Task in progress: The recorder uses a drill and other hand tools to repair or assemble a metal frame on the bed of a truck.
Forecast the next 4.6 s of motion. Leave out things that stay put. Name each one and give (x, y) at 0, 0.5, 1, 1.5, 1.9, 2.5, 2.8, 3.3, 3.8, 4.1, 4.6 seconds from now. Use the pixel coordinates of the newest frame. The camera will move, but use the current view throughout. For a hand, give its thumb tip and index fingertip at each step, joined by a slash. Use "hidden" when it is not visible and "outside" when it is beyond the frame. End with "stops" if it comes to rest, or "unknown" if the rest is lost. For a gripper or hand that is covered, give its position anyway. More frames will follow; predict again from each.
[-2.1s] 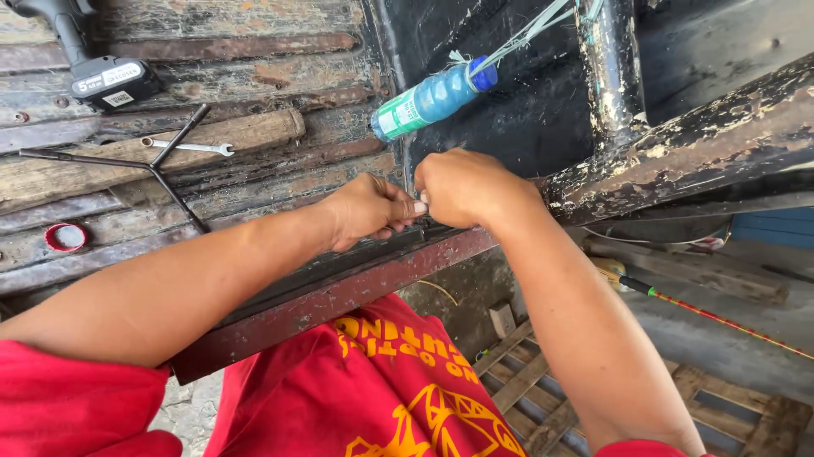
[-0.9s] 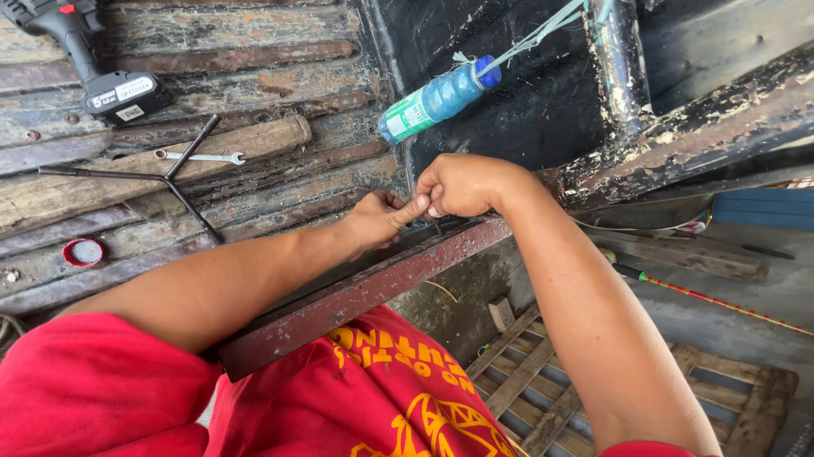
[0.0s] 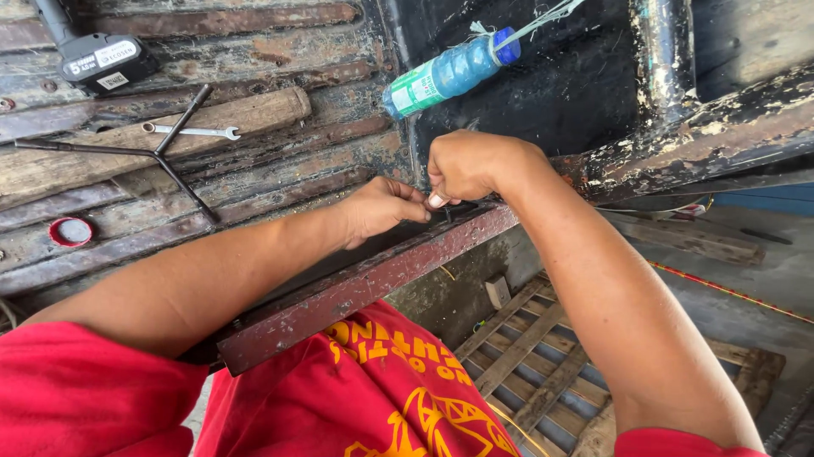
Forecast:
small dark metal bolt: (445, 211) (447, 213) (451, 212) (451, 211) (449, 213) (453, 214) (450, 206) (459, 210) (458, 208) (458, 210) (471, 203)
left hand: (426, 217)/(427, 210) (423, 217)/(424, 212) (422, 218)/(431, 210) (422, 220)/(433, 211) (438, 216)/(441, 210) (432, 208)/(438, 200) (444, 191)/(437, 199) (470, 198)/(443, 202) (457, 200)/(441, 202) (456, 206)/(448, 205) (466, 208)/(458, 195)
right hand: (441, 204)/(448, 195) (435, 209)/(447, 193) (449, 199)/(446, 194) (445, 199)/(449, 193) (451, 201)/(447, 192) (450, 203)/(448, 197) (448, 172)/(461, 177) (517, 263)/(520, 250) (511, 279)/(519, 261) (505, 279)/(516, 259) (500, 276)/(509, 257)

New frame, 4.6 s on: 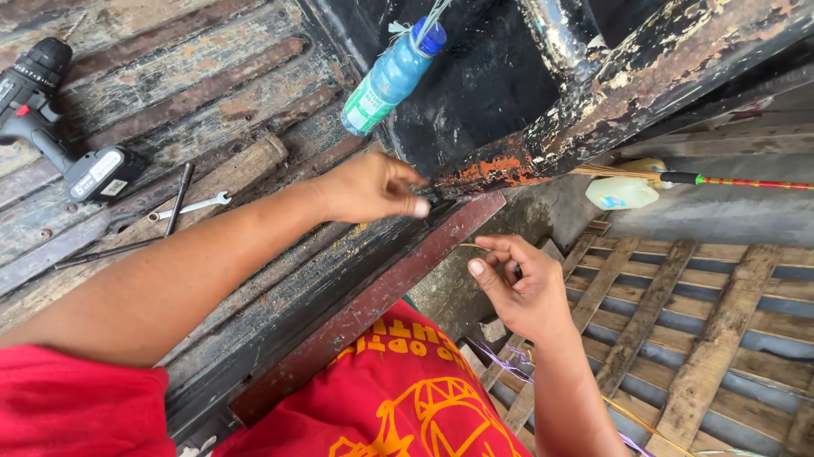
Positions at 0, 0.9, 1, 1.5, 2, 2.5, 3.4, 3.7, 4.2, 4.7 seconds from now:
left hand: (422, 208)/(416, 196) (420, 210)/(400, 214) (424, 202)/(389, 218) (418, 208)/(390, 217) (418, 218)/(402, 209) (408, 216)/(408, 205) (396, 205)/(392, 208) (394, 220)/(394, 208) (281, 171)/(243, 83) (250, 396)/(187, 335)
right hand: (474, 266)/(479, 244) (465, 273)/(470, 251) (465, 274)/(470, 252) (460, 278)/(465, 260) (451, 278)/(456, 257) (447, 275)/(456, 263) (451, 289)/(458, 273) (446, 286)/(452, 268) (428, 258)/(410, 261) (253, 264)/(254, 251)

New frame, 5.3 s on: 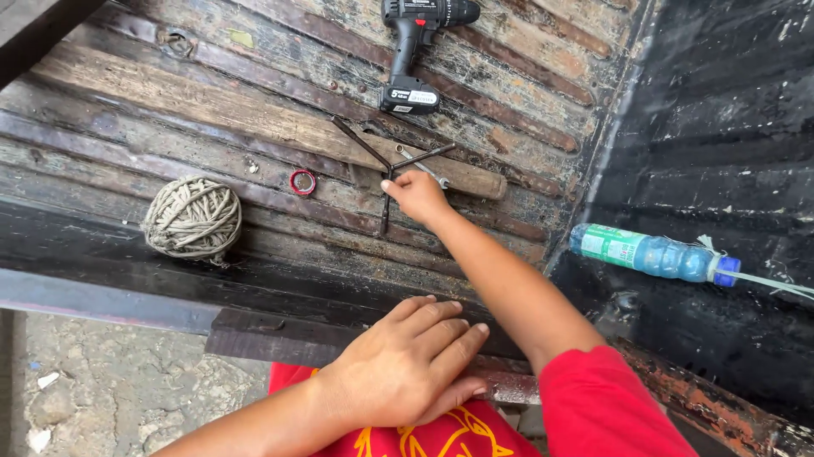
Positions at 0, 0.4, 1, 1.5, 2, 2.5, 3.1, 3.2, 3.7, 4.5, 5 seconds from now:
black Y-shaped socket wrench: (390, 169) (456, 164) (801, 311) outside outside outside outside outside outside outside (808, 317)
blue plastic bottle on a string: (651, 254) (651, 254) (651, 254) (651, 254) (695, 266) (749, 270) outside stops
left hand: (481, 389)/(478, 325) (479, 357)/(480, 300) (658, 219)/(640, 205) (715, 281)/(710, 269) outside unknown
right hand: (383, 186)/(396, 190) (426, 172)/(429, 175) (640, 261)/(640, 263) (652, 302)/(652, 307) (646, 297)/(644, 301) (666, 290)/(663, 294) (663, 279)/(663, 285) (660, 279)/(662, 284) (648, 276)/(650, 282) (654, 276)/(657, 276) (672, 282)/(673, 273)

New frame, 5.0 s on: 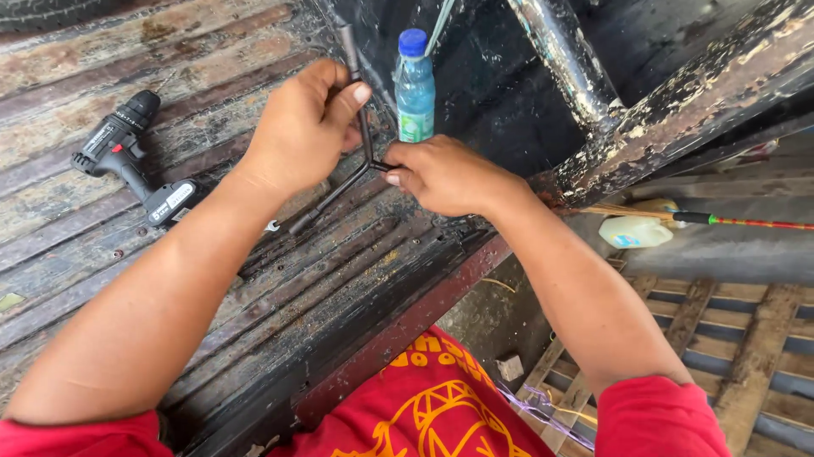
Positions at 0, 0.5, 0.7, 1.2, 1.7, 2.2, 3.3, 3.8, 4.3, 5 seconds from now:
black Y-shaped socket wrench: (370, 164) (411, 144) (409, 145) (409, 159) (411, 162) (415, 169) (406, 177) (411, 179) (402, 183) (412, 193)
left hand: (367, 93)/(355, 95) (355, 166)/(352, 136) (358, 172)/(355, 142) (362, 169)/(356, 163) (363, 173)/(358, 166) (392, 178)/(378, 164) (360, 147)/(383, 164) (362, 152)/(382, 164) (399, 156)/(429, 153) (406, 172)/(422, 164)
right hand: (390, 178)/(392, 167) (410, 166)/(418, 180) (410, 167)/(420, 183) (412, 176)/(423, 189) (419, 181)/(417, 186) (421, 193)/(422, 197) (413, 210)/(431, 197) (421, 133)/(422, 121) (386, 166)/(380, 148) (412, 189)/(382, 179)

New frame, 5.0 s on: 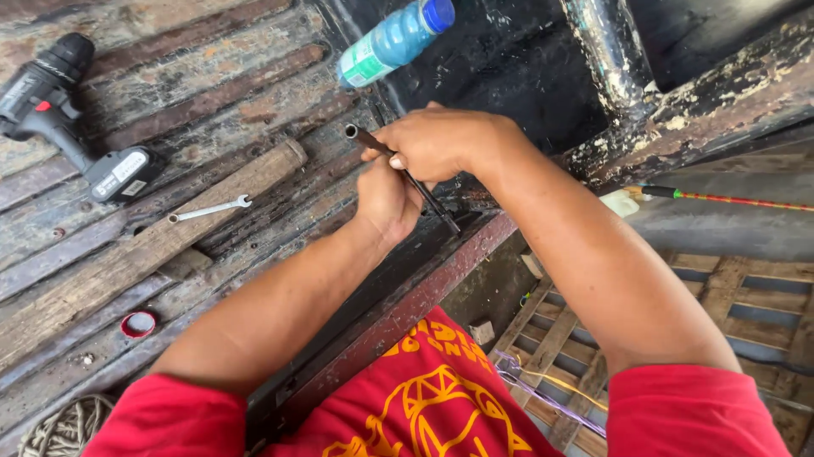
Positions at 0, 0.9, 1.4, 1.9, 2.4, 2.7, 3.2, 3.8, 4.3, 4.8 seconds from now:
black Y-shaped socket wrench: (401, 168) (411, 143) (409, 157) (401, 144) (405, 156) (406, 151) (404, 145) (414, 159) stops
left hand: (393, 144)/(410, 134) (442, 182)/(435, 162) (429, 178)/(441, 173) (431, 186)/(444, 181) (434, 186)/(444, 188) (440, 197)/(448, 192) (447, 199)/(453, 187) (449, 194)/(461, 189) (449, 199)/(461, 193) (447, 208)/(455, 206)
right hand: (402, 164)/(368, 152) (398, 178)/(402, 170) (390, 144)/(384, 142) (375, 142)/(378, 129) (398, 155)/(388, 137) (408, 163)/(385, 134) (395, 167)/(394, 159) (396, 148)/(378, 128) (386, 145)/(396, 123) (396, 154)/(380, 135)

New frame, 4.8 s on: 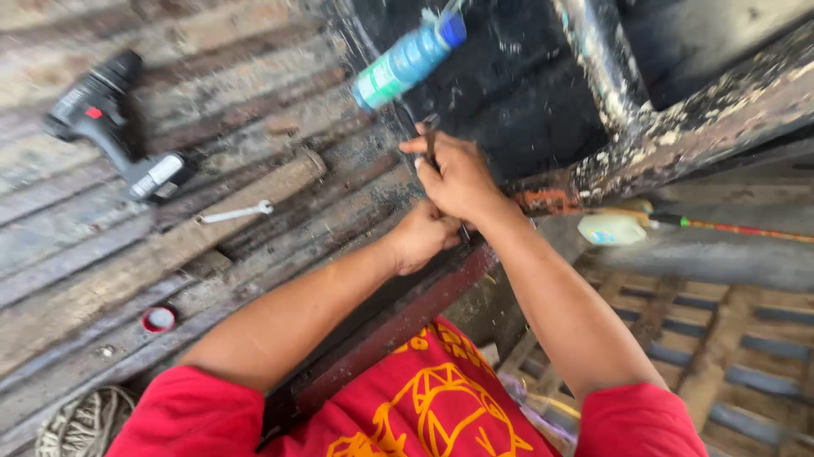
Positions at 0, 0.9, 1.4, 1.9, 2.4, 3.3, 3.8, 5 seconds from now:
black Y-shaped socket wrench: (435, 168) (413, 138) (415, 153) (438, 147) (423, 157) (429, 152) (420, 154) (437, 154)
left hand: (463, 221)/(471, 220) (444, 175)/(438, 191) (446, 193)/(416, 197) (476, 141)/(445, 130) (434, 116)/(424, 160) (444, 123)/(456, 121) (409, 134)/(423, 124) (424, 142)/(427, 135)
right hand: (420, 165)/(406, 146) (446, 194)/(456, 154) (450, 208)/(446, 201) (457, 211)/(465, 207) (447, 218)/(459, 209) (454, 206)/(455, 214) (443, 210)/(459, 206) (453, 138)/(451, 120)

